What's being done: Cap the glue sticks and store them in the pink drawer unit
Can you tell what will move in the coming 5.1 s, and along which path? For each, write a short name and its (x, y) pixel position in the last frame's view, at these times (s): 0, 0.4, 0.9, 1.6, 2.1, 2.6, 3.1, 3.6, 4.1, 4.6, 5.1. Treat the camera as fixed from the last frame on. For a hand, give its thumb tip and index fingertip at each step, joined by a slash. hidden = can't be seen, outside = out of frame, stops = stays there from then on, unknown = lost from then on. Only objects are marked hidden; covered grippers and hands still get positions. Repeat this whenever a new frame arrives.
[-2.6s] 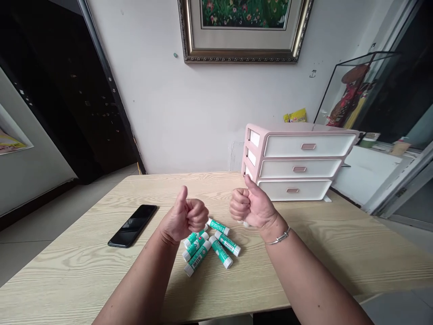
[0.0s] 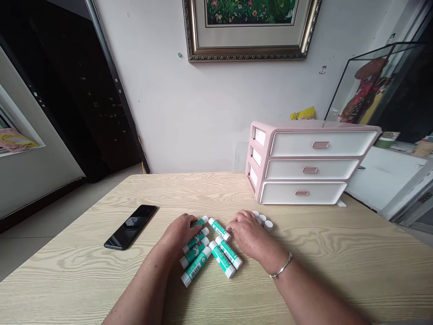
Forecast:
green and white glue stick: (198, 224) (195, 216) (211, 218) (211, 223) (210, 225) (191, 223) (176, 221) (165, 220) (151, 221) (147, 224) (143, 227)
white glue stick cap: hidden (233, 226) (231, 208) (224, 216) (221, 218) (199, 216) (182, 215) (169, 214) (155, 216) stops
left hand: (201, 225)/(199, 227) (197, 216)/(197, 217) (214, 223)/(217, 212) (216, 227)/(220, 219) (219, 226)/(222, 218) (182, 202)/(183, 214) (176, 202)/(175, 216) (167, 220)/(163, 221) (148, 223)/(148, 221) (164, 211)/(162, 209) (202, 217)/(200, 221)
right hand: (234, 229)/(227, 233) (235, 224)/(226, 224) (233, 212)/(232, 203) (229, 220)/(226, 209) (227, 223)/(224, 211) (236, 213)/(233, 211) (237, 214)/(233, 213) (228, 223)/(224, 227) (229, 225)/(224, 229) (223, 230)/(220, 228) (221, 229)/(221, 218)

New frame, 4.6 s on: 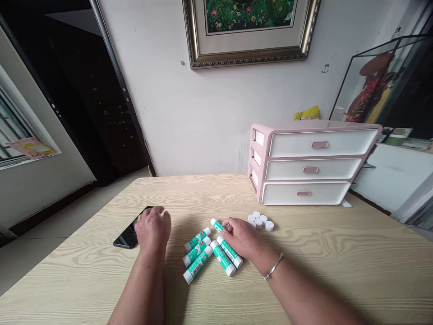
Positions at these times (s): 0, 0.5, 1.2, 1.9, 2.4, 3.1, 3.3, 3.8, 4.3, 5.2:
green and white glue stick: (220, 227) (221, 226) (203, 216) (200, 219) (207, 224) (208, 229) (208, 230) (188, 225) (180, 225) (173, 223)
white glue stick cap: (252, 224) (252, 224) (249, 223) (246, 223) (232, 215) (219, 223) (217, 225) (192, 215) (182, 215) (174, 213)
left hand: (168, 212)/(166, 209) (203, 217)/(202, 221) (204, 211)/(208, 216) (203, 213)/(205, 217) (214, 226)/(216, 226) (219, 232)/(225, 229) (219, 231)/(223, 232) (193, 210)/(197, 227) (184, 208)/(186, 224) (175, 204)/(178, 223)
right hand: (224, 230)/(222, 228) (223, 229)/(222, 219) (236, 215)/(234, 211) (248, 227)/(248, 224) (234, 213)/(235, 211) (222, 225)/(221, 219) (221, 227)/(219, 221) (233, 215)/(229, 216) (235, 212)/(230, 216) (235, 212)/(231, 216)

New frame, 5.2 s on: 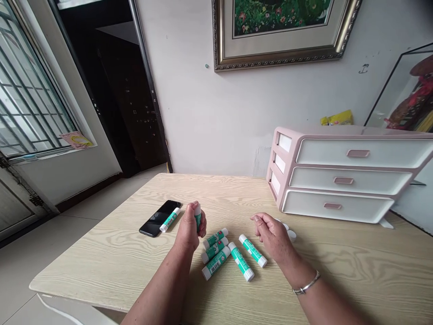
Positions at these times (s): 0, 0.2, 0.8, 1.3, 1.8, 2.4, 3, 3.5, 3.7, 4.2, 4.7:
green and white glue stick: (198, 218) (190, 211) (182, 216) (180, 217) (178, 221) stops
green and white glue stick: (253, 251) (253, 251) (253, 251) (253, 251) (250, 243) (232, 227) (219, 218) (224, 226) (226, 229) (227, 233) (209, 226)
white glue stick cap: (198, 209) (194, 206) (185, 213) stops
white glue stick cap: hidden hidden hidden hidden (262, 226) (261, 227) (261, 227) (243, 220) (240, 223) (237, 228) (210, 216)
left hand: (197, 201)/(199, 219) (201, 205)/(195, 219) (179, 220)/(178, 220) (178, 216)/(175, 215) (210, 213)/(208, 215) (237, 232)/(238, 221) (224, 222)/(224, 212) (228, 232)/(231, 229) (228, 236)/(234, 234) (234, 237)/(234, 238) (210, 210)/(209, 231)
right hand: (255, 216)/(250, 220) (253, 218)/(250, 225) (251, 222)/(249, 229) (251, 225)/(249, 232) (248, 244)/(242, 234) (250, 222)/(248, 213) (261, 231)/(257, 227) (246, 225)/(243, 216) (243, 227)/(241, 218) (238, 233)/(234, 221) (249, 223)/(246, 214)

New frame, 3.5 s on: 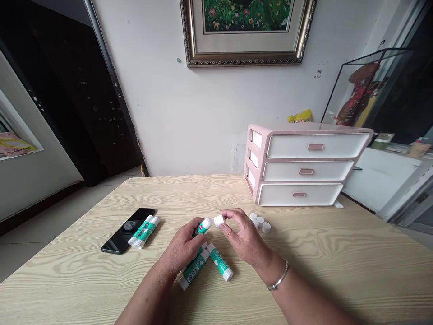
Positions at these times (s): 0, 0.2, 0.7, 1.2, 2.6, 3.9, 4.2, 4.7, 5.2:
green and white glue stick: (200, 229) (203, 232) (204, 237) (182, 233) (159, 227) (154, 234) stops
green and white glue stick: (194, 243) (194, 243) (194, 243) (194, 243) (194, 243) (195, 238) (195, 237) (193, 224) (197, 227)
white glue stick cap: (219, 220) (216, 224) (213, 230) (185, 221) (162, 222) stops
white glue stick cap: (256, 224) (256, 224) (256, 224) hidden hidden hidden hidden (247, 226) (224, 219)
left hand: (206, 235)/(209, 231) (206, 239)/(212, 235) (212, 239)/(213, 240) (185, 215)/(185, 238) (159, 230)/(154, 227) (194, 240)/(193, 241) (197, 239)/(195, 239) (198, 226)/(196, 227) (202, 233)/(204, 230)
right hand: (223, 224)/(220, 216) (221, 227)/(218, 219) (215, 235)/(211, 223) (227, 222)/(223, 213) (250, 202)/(246, 204) (236, 224)/(235, 224) (255, 222)/(252, 219) (250, 229)/(244, 225) (225, 222)/(222, 213)

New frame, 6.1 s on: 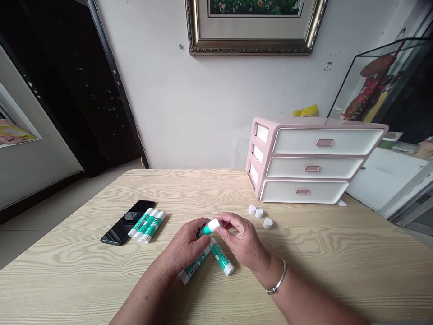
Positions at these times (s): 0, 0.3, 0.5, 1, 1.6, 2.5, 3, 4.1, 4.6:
green and white glue stick: (205, 230) (204, 232) (199, 226) (172, 223) (176, 218) (164, 221) (160, 228) stops
green and white glue stick: (194, 250) (194, 250) (194, 250) (194, 250) (194, 250) (194, 250) (194, 250) (203, 225) (203, 230)
white glue stick cap: (214, 225) (212, 226) (207, 220) (173, 213) (181, 213) (168, 217) stops
white glue stick cap: (252, 209) (252, 209) (252, 209) (252, 209) (252, 209) (252, 209) (252, 209) (222, 215) (215, 222)
left hand: (208, 238)/(216, 232) (211, 236)/(217, 235) (206, 220)/(203, 234) (174, 207)/(176, 224) (180, 221)/(174, 224) (171, 218)/(165, 221) (198, 242)/(194, 242) (205, 229)/(209, 228) (206, 238)/(212, 233)
right hand: (217, 227)/(214, 218) (216, 229)/(211, 218) (223, 225)/(221, 209) (231, 216)/(225, 214) (232, 214)/(227, 214) (254, 201)/(250, 199) (253, 211)/(250, 205) (223, 217)/(221, 209) (219, 224)/(217, 214)

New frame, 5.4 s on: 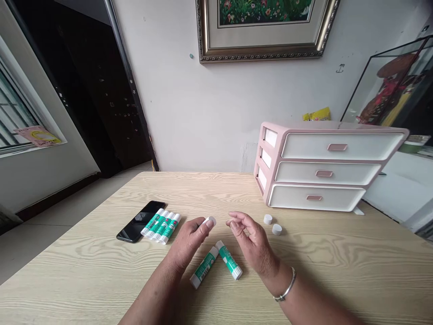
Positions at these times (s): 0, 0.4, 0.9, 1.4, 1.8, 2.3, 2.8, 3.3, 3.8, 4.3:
green and white glue stick: (203, 226) (189, 227) (189, 220) (182, 223) (184, 223) (185, 228) (185, 228) (185, 228) (185, 228) hidden
green and white glue stick: (204, 267) (204, 267) (204, 267) (204, 267) (204, 267) (204, 269) (199, 234) (212, 230) (214, 233) (196, 223)
white glue stick cap: (210, 222) (191, 219) (194, 215) (186, 219) (186, 219) (190, 220) (190, 220) (190, 220) (190, 220) hidden
white glue stick cap: (268, 219) (268, 219) (268, 219) (268, 219) (264, 219) (261, 219) (234, 219) (228, 221) (223, 227) (202, 217)
left hand: (211, 219)/(205, 237) (191, 212)/(191, 231) (198, 215)/(191, 229) (180, 227)/(176, 226) (184, 222)/(179, 224) (216, 257)/(206, 251) (205, 237)/(203, 239) (219, 233)/(220, 232) (218, 237)/(221, 236) (206, 215)/(198, 234)
right hand: (234, 224)/(230, 214) (239, 219)/(232, 217) (239, 217)/(232, 219) (242, 214)/(236, 216) (268, 213)/(268, 208) (263, 221)/(259, 217) (235, 219)/(233, 213) (229, 223)/(226, 214) (224, 230)/(220, 218) (236, 222)/(232, 212)

